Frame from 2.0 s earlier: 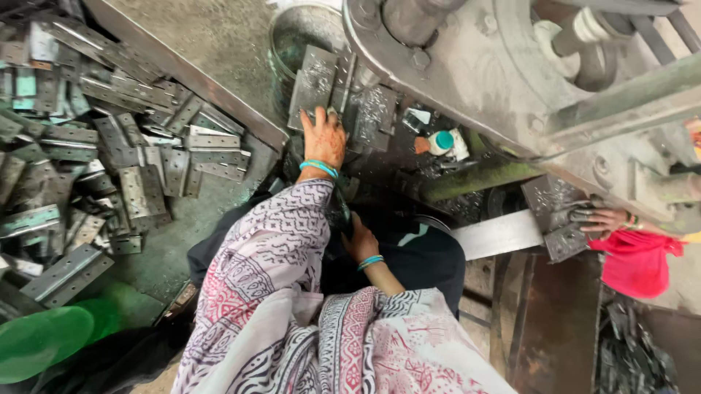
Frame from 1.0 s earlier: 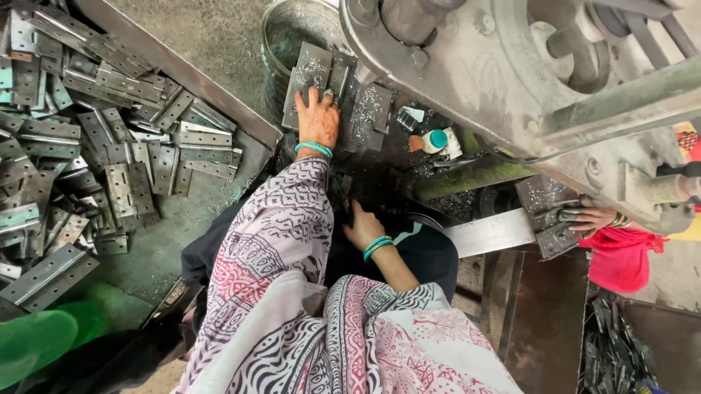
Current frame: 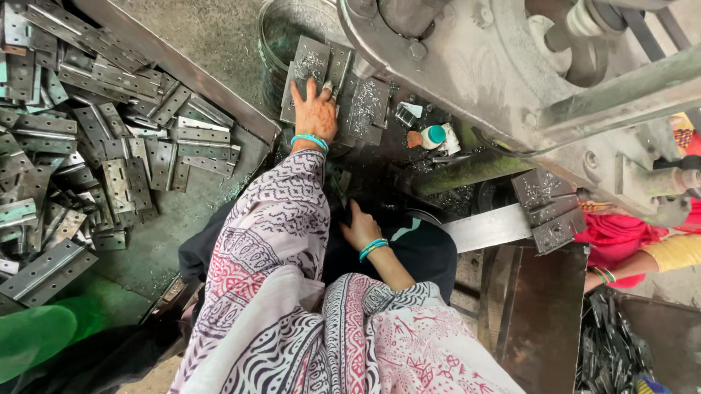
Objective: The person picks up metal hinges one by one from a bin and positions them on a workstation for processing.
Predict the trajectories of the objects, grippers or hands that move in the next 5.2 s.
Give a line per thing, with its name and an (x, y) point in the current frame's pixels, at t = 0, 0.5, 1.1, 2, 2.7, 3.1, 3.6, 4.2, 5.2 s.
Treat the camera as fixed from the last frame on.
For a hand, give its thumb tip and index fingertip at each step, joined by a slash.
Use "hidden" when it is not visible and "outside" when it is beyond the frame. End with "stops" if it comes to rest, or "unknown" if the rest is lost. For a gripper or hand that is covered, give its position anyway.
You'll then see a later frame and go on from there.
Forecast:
steel hinge: (338, 72) (340, 72) (329, 126) (358, 124) (336, 114) (334, 108) (335, 97) (337, 83) (340, 70)
left hand: (331, 108)/(332, 97) (333, 105)/(330, 98) (329, 156)/(327, 150) (343, 125)/(346, 116) (331, 140)/(328, 126) (329, 130)/(327, 124) (329, 121)/(327, 119) (329, 112)/(328, 108) (338, 115)/(330, 103)
right hand: (341, 226)/(352, 198) (336, 234)/(349, 209) (348, 218)/(357, 192) (377, 140)/(385, 127) (350, 156)/(348, 137) (346, 223)/(354, 188) (345, 219)/(355, 195) (345, 220)/(355, 196) (341, 225)/(352, 199)

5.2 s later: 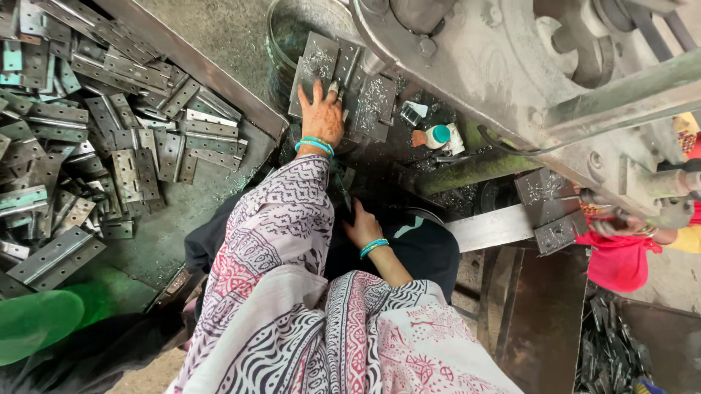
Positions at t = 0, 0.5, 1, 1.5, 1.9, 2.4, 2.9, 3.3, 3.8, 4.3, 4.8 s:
steel hinge: (216, 151) (216, 151) (216, 151) (211, 142) (211, 144) (190, 173) (279, 104) (345, 115) (347, 101) (347, 82) (349, 81)
left hand: (344, 112)/(337, 100) (345, 102)/(339, 92) (342, 104)/(333, 84) (219, 157)/(215, 143) (226, 166)/(223, 136) (206, 183)/(186, 163) (281, 120)/(266, 82) (336, 131)/(327, 111) (337, 132)/(335, 125) (338, 123)/(335, 118) (336, 120)/(334, 115)

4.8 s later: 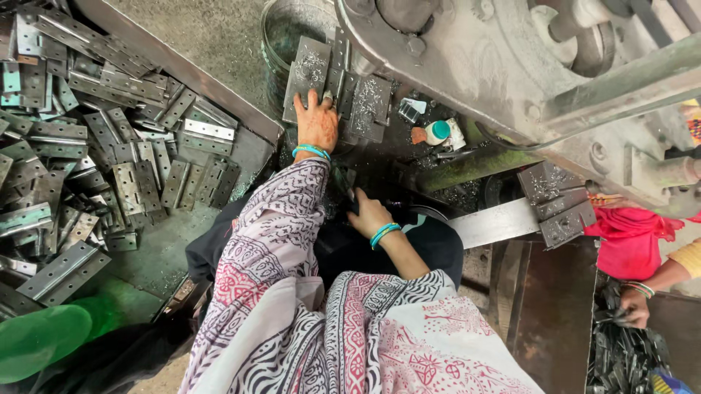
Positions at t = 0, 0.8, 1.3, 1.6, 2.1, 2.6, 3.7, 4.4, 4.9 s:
steel hinge: (340, 79) (339, 77) (339, 79) (338, 75) (339, 67) (339, 69) (354, 132) (332, 109) (332, 100)
dark metal lever handle: (347, 188) (347, 195) (347, 187) (340, 199) (347, 194) (347, 198) hidden hidden (341, 202)
left hand: (332, 118)/(330, 113) (332, 112)/(332, 104) (332, 114)/(331, 104) (334, 113)/(330, 103) (338, 106)/(333, 99) (333, 110)/(332, 101) (334, 127)/(331, 113) (329, 133)/(327, 122) (329, 129)/(327, 118)
right hand: (350, 215)/(358, 186) (347, 221)/(355, 193) (350, 213)/(357, 187) (340, 222)/(350, 197) (348, 218)/(355, 191) (346, 221)/(357, 194) (364, 159)/(384, 131) (353, 149)/(344, 136) (339, 231)/(350, 205)

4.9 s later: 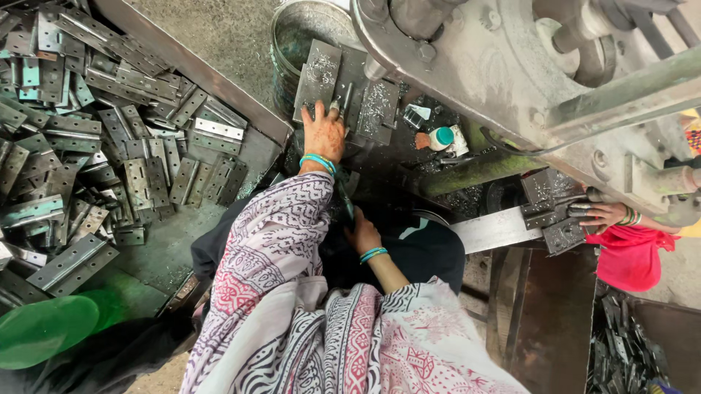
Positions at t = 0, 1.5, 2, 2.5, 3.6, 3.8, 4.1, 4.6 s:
steel hinge: (344, 106) (348, 74) (356, 74) stops
steel hinge: (191, 182) (191, 182) (191, 182) (193, 174) (199, 179) (200, 177) (200, 177) (207, 163)
dark metal lever handle: (347, 206) (352, 191) (354, 203) (356, 194) (356, 193) (356, 192) (357, 192) (352, 190)
left hand: (339, 133)/(338, 123) (341, 117)/(339, 107) (337, 109)/(330, 97) (210, 192)/(199, 178) (209, 202)/(176, 202) (216, 196)/(186, 182) (229, 201)/(208, 183) (220, 169)/(185, 160)
right hand: (345, 234)/(356, 209) (354, 221)/(363, 195) (350, 223)/(361, 198) (355, 215)/(365, 191) stops

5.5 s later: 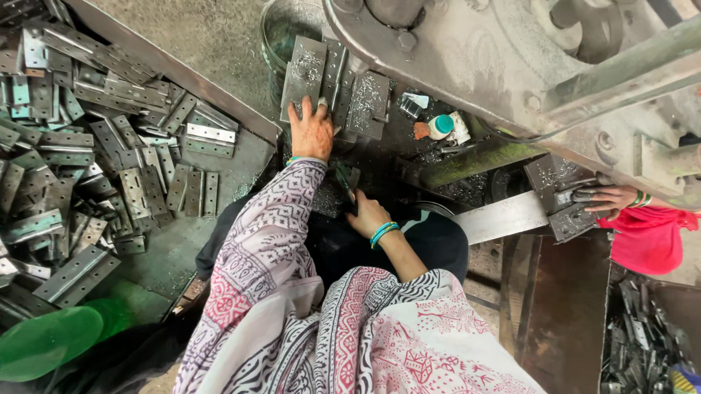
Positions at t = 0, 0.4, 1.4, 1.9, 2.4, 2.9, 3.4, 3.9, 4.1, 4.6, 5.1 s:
steel hinge: (331, 101) (332, 73) (332, 84) (333, 69) (333, 76) (332, 75) (337, 72) (332, 74) (330, 98) (328, 115) (332, 139)
dark metal lever handle: (347, 188) (343, 198) (346, 193) (346, 193) (344, 200) (343, 205) (347, 202) (346, 195) (346, 189) stops
left hand: (328, 125)/(324, 120) (331, 119)/(325, 112) (329, 122)/(326, 114) (335, 123)/(329, 112) (332, 113)/(327, 104) (332, 108)/(330, 102) (330, 110)/(330, 102) (332, 112)/(329, 103) (328, 137)/(324, 133) (324, 137)/(324, 127) (320, 150)/(323, 133)
right hand: (348, 217)/(357, 189) (342, 221)/(351, 195) (347, 221)/(356, 195) (347, 220)/(356, 194) (345, 228)/(355, 202) (342, 228)/(351, 201) (344, 228)/(353, 201) (347, 220)/(356, 195) (348, 216)/(356, 191) (349, 218)/(357, 193) (348, 188)/(364, 160)

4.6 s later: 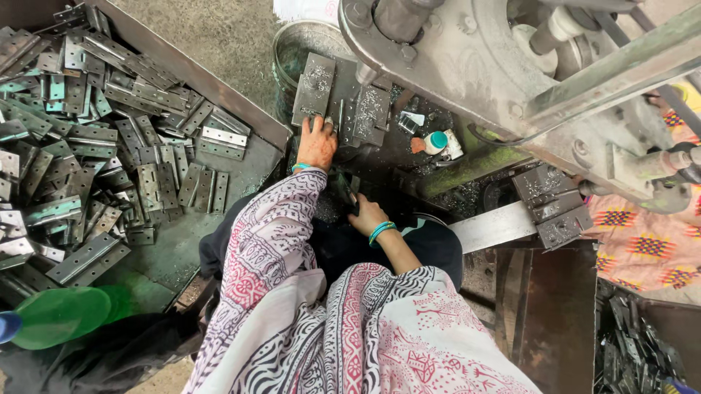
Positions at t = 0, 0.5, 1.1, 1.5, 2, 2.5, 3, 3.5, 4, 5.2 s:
steel hinge: (335, 120) (339, 138) (340, 117) (338, 108) (341, 99) (343, 97) (342, 91) (339, 82) (347, 82) (347, 82)
steel hinge: (222, 143) (222, 143) (222, 143) (222, 143) (222, 143) (222, 143) (222, 143) (222, 143) (222, 141) (338, 111)
dark metal lever handle: (349, 192) (349, 187) (350, 191) (350, 193) (349, 195) (347, 203) (344, 205) (341, 205) (353, 197) (352, 189)
left hand: (330, 141)/(330, 133) (328, 149)/(331, 134) (340, 138)/(334, 120) (334, 136)/(334, 128) (335, 128)/(335, 123) (333, 124)/(333, 119) (336, 125)/(334, 121) (338, 118)/(332, 113) (249, 150)/(244, 134) (322, 126)/(328, 100)
right hand: (350, 218)/(359, 195) (351, 188)/(366, 164) (351, 146)/(349, 128) (352, 216)/(360, 191) (350, 221)/(359, 199) (347, 226)/(357, 202) (340, 229)/(350, 205) (340, 230)/(350, 206) (354, 218)/(362, 195) (350, 215)/(360, 192)

